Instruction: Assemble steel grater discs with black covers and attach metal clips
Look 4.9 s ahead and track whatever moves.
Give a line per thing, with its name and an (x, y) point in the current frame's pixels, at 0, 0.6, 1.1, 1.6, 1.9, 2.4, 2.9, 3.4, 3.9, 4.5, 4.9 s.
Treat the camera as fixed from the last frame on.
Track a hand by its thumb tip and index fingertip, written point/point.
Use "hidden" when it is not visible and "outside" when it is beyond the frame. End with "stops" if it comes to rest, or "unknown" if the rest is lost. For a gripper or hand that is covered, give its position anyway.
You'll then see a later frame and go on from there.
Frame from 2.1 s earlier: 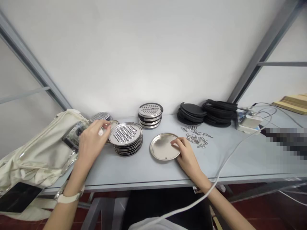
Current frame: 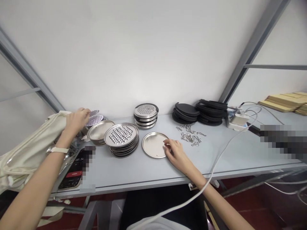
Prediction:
small flat perforated steel disc: (92, 114) (154, 134) (157, 143) (154, 142) (153, 142) (153, 143) (154, 147) (154, 143) (156, 148) stops
left hand: (91, 113)/(90, 112) (145, 139)/(150, 134) (152, 158)/(156, 156) (144, 155)/(148, 151) (146, 155)/(150, 154) (147, 158)/(153, 158) (149, 162)/(155, 161) (150, 162)/(156, 162) (153, 163)/(154, 161) (154, 163)/(158, 155) (154, 164)/(159, 156)
right hand: (167, 148)/(163, 145) (176, 141)/(174, 136) (173, 144)/(172, 139) (166, 146)/(162, 143) (166, 146)/(161, 139) (167, 145)/(164, 143) (166, 144)/(165, 146) (164, 139)/(163, 141) (167, 142)/(166, 145) (174, 143)/(170, 142) (173, 142)/(170, 142)

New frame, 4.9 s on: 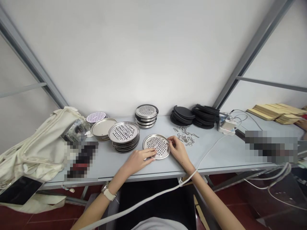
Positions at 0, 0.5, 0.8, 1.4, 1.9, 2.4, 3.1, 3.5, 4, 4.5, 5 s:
rimmed perforated steel lid: (124, 132) (124, 132) (124, 131) (123, 129) (128, 128) (158, 141) (157, 143) (156, 144) (155, 144) stops
left hand: (153, 160)/(158, 153) (143, 149)/(146, 146) (127, 143)/(125, 141) (123, 140)/(124, 139) (126, 142)/(128, 139) (146, 142)/(145, 145) (146, 146)/(144, 153) (146, 148)/(143, 154) (146, 149)/(143, 155) (147, 149)/(142, 155) (148, 149)/(142, 158)
right hand: (170, 141)/(168, 141) (170, 141)/(168, 142) (170, 142)/(167, 142) (170, 142)/(167, 142) (170, 141)/(168, 141) (173, 138)/(169, 136) (162, 144)/(164, 134) (162, 145)/(161, 135) (161, 145)/(161, 136) (160, 147)/(160, 136) (159, 148)/(160, 136)

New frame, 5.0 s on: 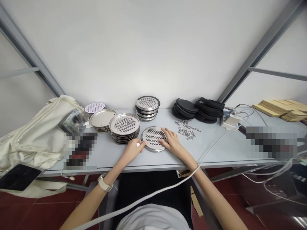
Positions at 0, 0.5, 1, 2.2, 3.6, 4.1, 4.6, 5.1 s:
rimmed perforated steel lid: (155, 137) (155, 139) (155, 139) (155, 139) (155, 139) (155, 139) (155, 139) (163, 136)
black round plastic cover: (210, 103) (210, 103) (209, 104) (192, 102) (161, 141) (161, 144) (155, 146) (154, 150)
black round plastic cover: hidden hidden hidden (221, 104) hidden (185, 103) stops
left hand: (148, 142)/(142, 149) (149, 142)/(143, 149) (149, 142)/(144, 144) (152, 146)/(149, 147) (153, 142)/(148, 146) (153, 143)/(149, 147) (148, 144)/(143, 148) (145, 146)/(138, 150)
right hand: (160, 140)/(161, 129) (181, 112)/(181, 107) (206, 103)/(210, 101) (194, 110)/(192, 104) unknown

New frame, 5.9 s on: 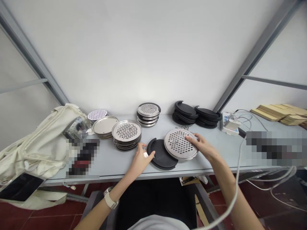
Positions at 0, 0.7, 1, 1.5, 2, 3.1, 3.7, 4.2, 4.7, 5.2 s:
rimmed perforated steel lid: (181, 143) (169, 150) (169, 150) (167, 150) (169, 145) (169, 147) (166, 151) stops
left hand: (154, 151)/(146, 147) (150, 150)/(147, 147) (150, 150)/(147, 147) (150, 150)/(147, 148) (150, 150)/(147, 148) (150, 150)/(146, 149) (150, 150)/(147, 148) (150, 150)/(147, 148) (153, 154)/(147, 147) (159, 173)/(154, 151)
right hand: (187, 135)/(188, 137) (174, 146)/(176, 140) (174, 146)/(177, 140) (163, 161)/(158, 152) (168, 155)/(162, 149) (175, 142)/(174, 137) (172, 145)/(170, 140) (168, 144)/(168, 136) (168, 145)/(171, 136) (168, 146)/(168, 139)

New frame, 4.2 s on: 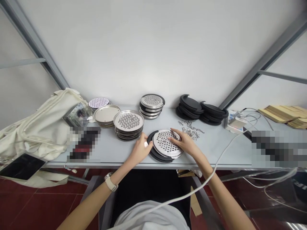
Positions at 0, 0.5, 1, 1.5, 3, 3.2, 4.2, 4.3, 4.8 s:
rimmed perforated steel lid: (168, 143) (168, 143) (168, 143) (168, 143) (167, 142) (167, 142) (171, 139) (171, 139) (188, 132)
left hand: (151, 142)/(148, 140) (154, 145)/(149, 138) (160, 164)/(155, 142) (161, 164)/(155, 143) (161, 163)/(152, 144) (161, 162)/(152, 144) (159, 159)/(152, 144) (158, 158)/(154, 146) (153, 149)/(154, 140)
right hand: (170, 137)/(170, 129) (170, 138)/(173, 129) (170, 139)/(170, 132) (165, 143)/(170, 130) (164, 139)/(165, 128) (163, 141)/(164, 129) (177, 131)/(176, 132) (177, 131)/(176, 132) (191, 130)/(184, 127)

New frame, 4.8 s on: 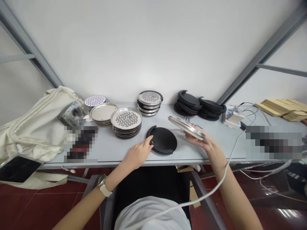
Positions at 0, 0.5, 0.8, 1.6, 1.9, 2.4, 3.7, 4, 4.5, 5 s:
rimmed perforated steel lid: (187, 128) (169, 136) (168, 137) (167, 136) (169, 136) (173, 133) (168, 137) (168, 137) stops
left hand: (152, 146)/(153, 137) (161, 144)/(155, 126) (157, 140)/(159, 134) (159, 139)/(161, 133) (161, 140)/(161, 134) (160, 142)/(163, 135) (152, 140)/(146, 150) (151, 139)/(145, 148) (148, 137)/(144, 147) (149, 138)/(143, 146)
right hand: (190, 126)/(183, 124) (174, 132)/(168, 131) (180, 128)/(169, 132) (178, 144)/(172, 136) (177, 144)/(175, 131) (189, 137)/(181, 130) (171, 132)/(170, 123) (180, 149)/(177, 126) (176, 153)/(177, 125) (176, 154)/(169, 133)

